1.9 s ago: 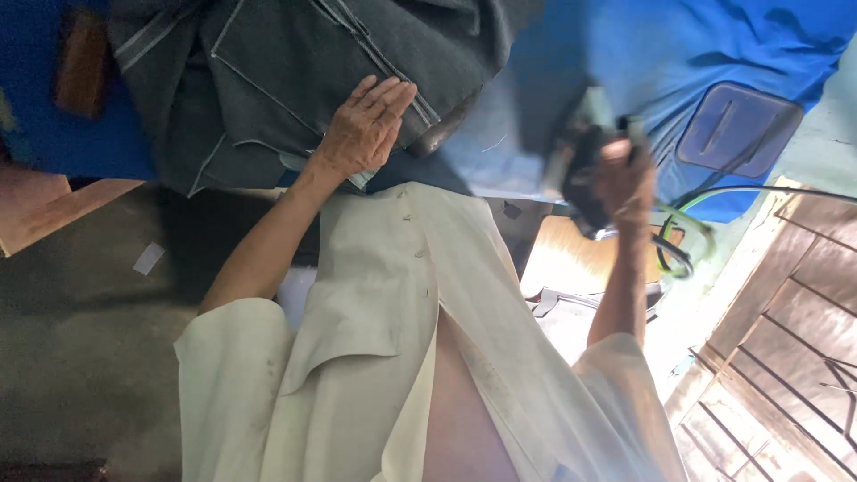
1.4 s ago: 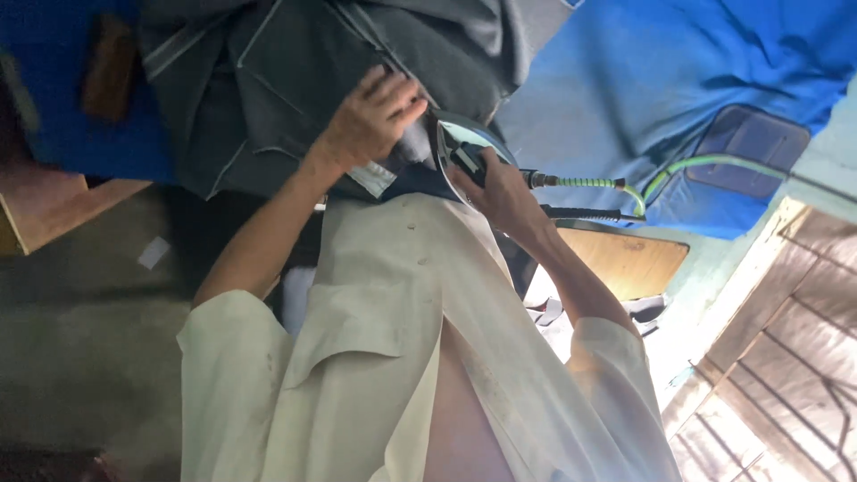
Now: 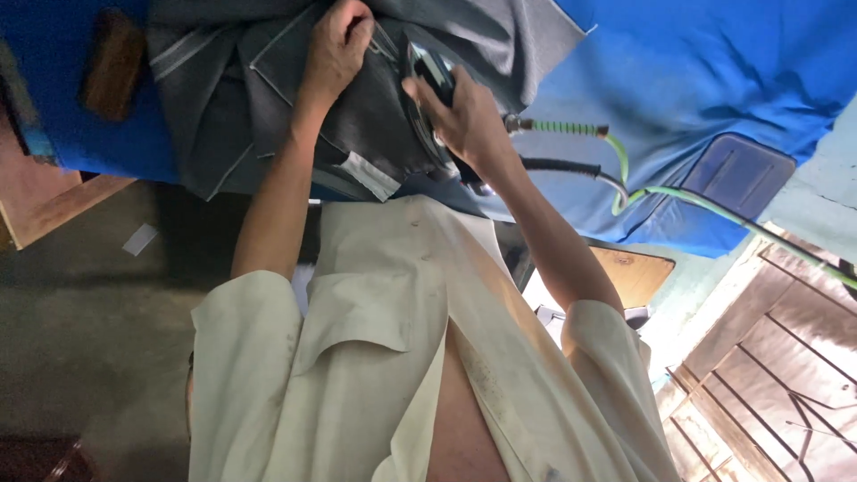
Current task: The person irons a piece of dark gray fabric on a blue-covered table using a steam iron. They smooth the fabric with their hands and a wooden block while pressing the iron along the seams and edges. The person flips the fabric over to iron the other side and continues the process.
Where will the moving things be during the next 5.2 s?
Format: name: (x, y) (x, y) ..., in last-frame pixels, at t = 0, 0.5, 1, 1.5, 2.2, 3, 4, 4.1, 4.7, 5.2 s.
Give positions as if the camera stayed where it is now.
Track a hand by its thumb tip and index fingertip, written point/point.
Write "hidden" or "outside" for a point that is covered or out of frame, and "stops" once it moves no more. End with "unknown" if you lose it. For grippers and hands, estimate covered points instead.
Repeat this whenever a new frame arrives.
steam iron: (437, 110) (438, 107) (439, 113) (447, 144) (450, 107) (433, 102) (443, 92) (446, 84) (472, 164) (490, 170)
wooden block: (113, 64) (113, 64) (115, 43) (125, 39) (125, 37) (122, 37) (125, 36) (120, 31) (379, 69) (384, 69)
left hand: (371, 23)/(370, 28) (203, 55)/(211, 35) (122, 39)/(75, 7) (159, 38)/(92, 2) (154, 41)/(99, 6) (150, 42)/(85, 4) (153, 31)/(86, 8) (150, 27)/(83, 5) (414, 118)/(442, 71) (421, 115)/(457, 75)
right hand: (409, 89)/(437, 99) (412, 80)/(459, 53) (414, 75)/(444, 90) (429, 124)/(448, 133) (429, 63)/(454, 39) (415, 58)/(434, 76) (420, 44)/(442, 66) (423, 36)/(445, 58) (445, 190)/(472, 191) (470, 209)/(487, 191)

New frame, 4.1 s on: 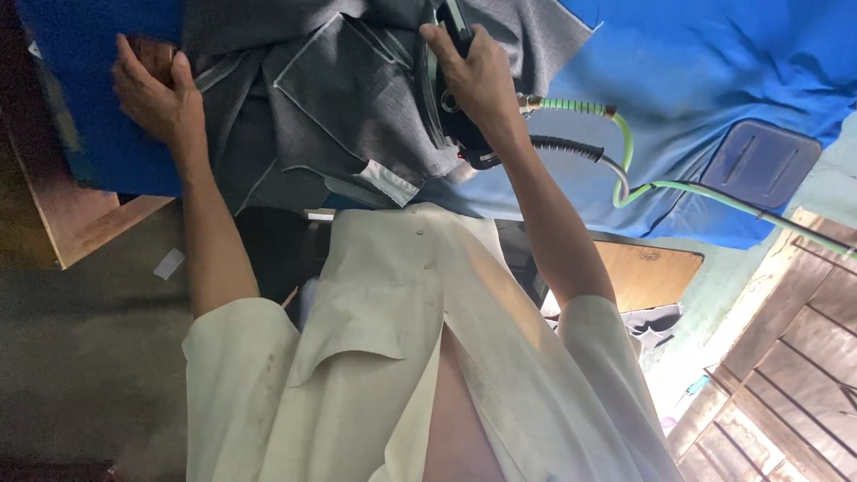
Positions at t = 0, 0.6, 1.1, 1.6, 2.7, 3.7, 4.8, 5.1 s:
steam iron: (453, 84) (481, 162) (497, 170) (636, 193) (722, 184) stops
dark gray fabric: (359, 100) (359, 100) (359, 100) (359, 100) (359, 100) (357, 101) (355, 109) (377, 122)
wooden block: (150, 64) (394, 80) (406, 79) (447, 126) (429, 118) (316, 86) stops
left hand: (177, 56)/(118, 40) (423, 121)/(448, 72) (430, 120)/(463, 77) (460, 164)/(498, 136) (461, 147)/(487, 107) (472, 173)/(484, 146) (407, 202)/(391, 178) (385, 216)/(393, 209)
right hand: (428, 38)/(450, 59) (457, 187)/(483, 188) (483, 205)/(499, 189) (656, 162)/(650, 182) (576, 129)/(565, 128) (523, 108)/(530, 121) (537, 83)/(527, 100) (549, 108)/(562, 124)

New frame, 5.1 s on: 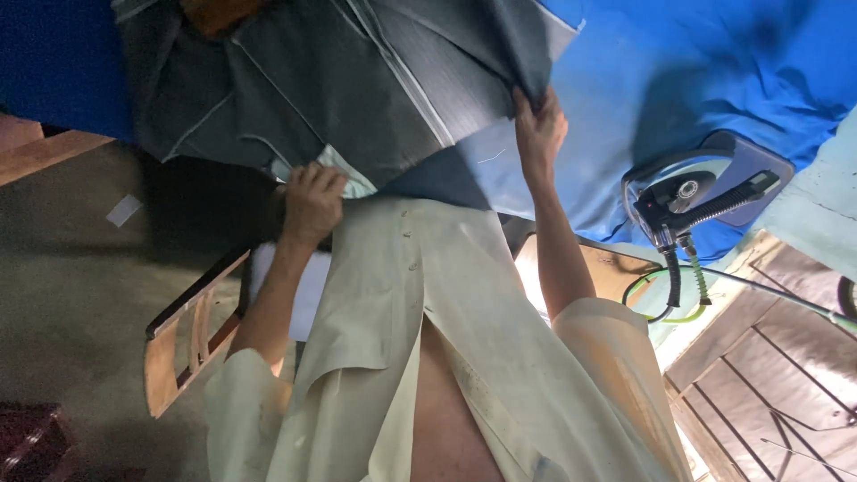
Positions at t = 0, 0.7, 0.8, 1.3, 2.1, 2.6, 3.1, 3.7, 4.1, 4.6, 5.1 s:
steam iron: (687, 194) (687, 194) (687, 194) (652, 197) (417, 132) (389, 51) (382, 53) (407, 125) (374, 57) (370, 39) (372, 56)
dark gray fabric: (341, 83) (377, 84) (359, 77) (359, 77) (359, 77) (359, 77) (333, 96) (336, 80) stops
wooden block: (221, 12) (221, 12) (221, 12) (221, 12) (221, 12) (221, 12) (221, 12) (221, 12) (221, 12) outside (58, 16)
left hand: (334, 186)/(343, 179) (407, 126)/(404, 101) (412, 121)/(417, 93) (401, 115)/(417, 91) (360, 62)/(383, 49) outside (428, 173)/(425, 132) (337, 162)/(338, 140) (243, 53)/(224, 16) (292, 29)/outside (103, 19)/outside
right hand: (520, 91)/(532, 110) (738, 164)/(795, 212) (745, 178)/(778, 220) (680, 187)/(666, 186) (393, 124)/(420, 160) (356, 33)/(386, 84) (345, 2)/outside (378, 103)/(421, 128) (335, 23)/(396, 60) (335, 8)/(395, 42) (336, 14)/(378, 45)

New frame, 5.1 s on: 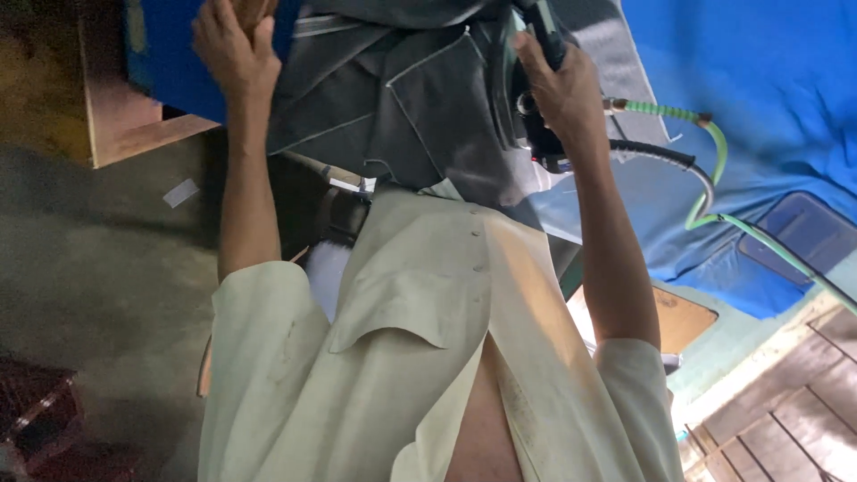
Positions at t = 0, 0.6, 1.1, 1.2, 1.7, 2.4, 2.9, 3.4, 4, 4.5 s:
steam iron: (533, 83) (533, 76) (535, 93) (535, 96) (531, 132) (543, 94) (532, 120) (537, 85) (531, 117) (535, 95)
wooden block: (249, 13) (239, 13) (237, 21) (237, 16) outside outside outside outside outside outside
left hand: (270, 19)/outside (263, 20)/outside (265, 14)/outside (265, 6)/outside outside outside outside outside outside outside
right hand: (519, 44)/(536, 74) (493, 99)/(567, 49) unknown

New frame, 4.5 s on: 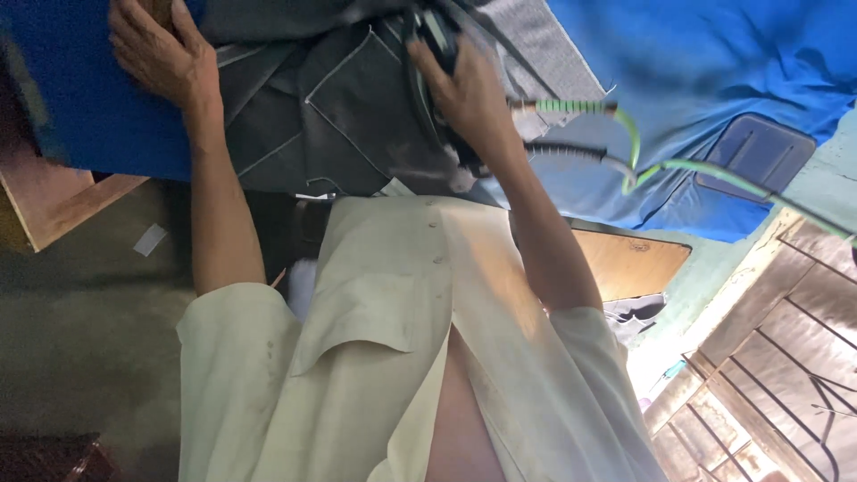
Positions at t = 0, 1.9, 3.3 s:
steam iron: (441, 91) (433, 81) (683, 198)
wooden block: (155, 16) hidden (436, 93)
right hand: (415, 52)/(433, 59) (394, 44)/(417, 53) (751, 172)/(716, 188)

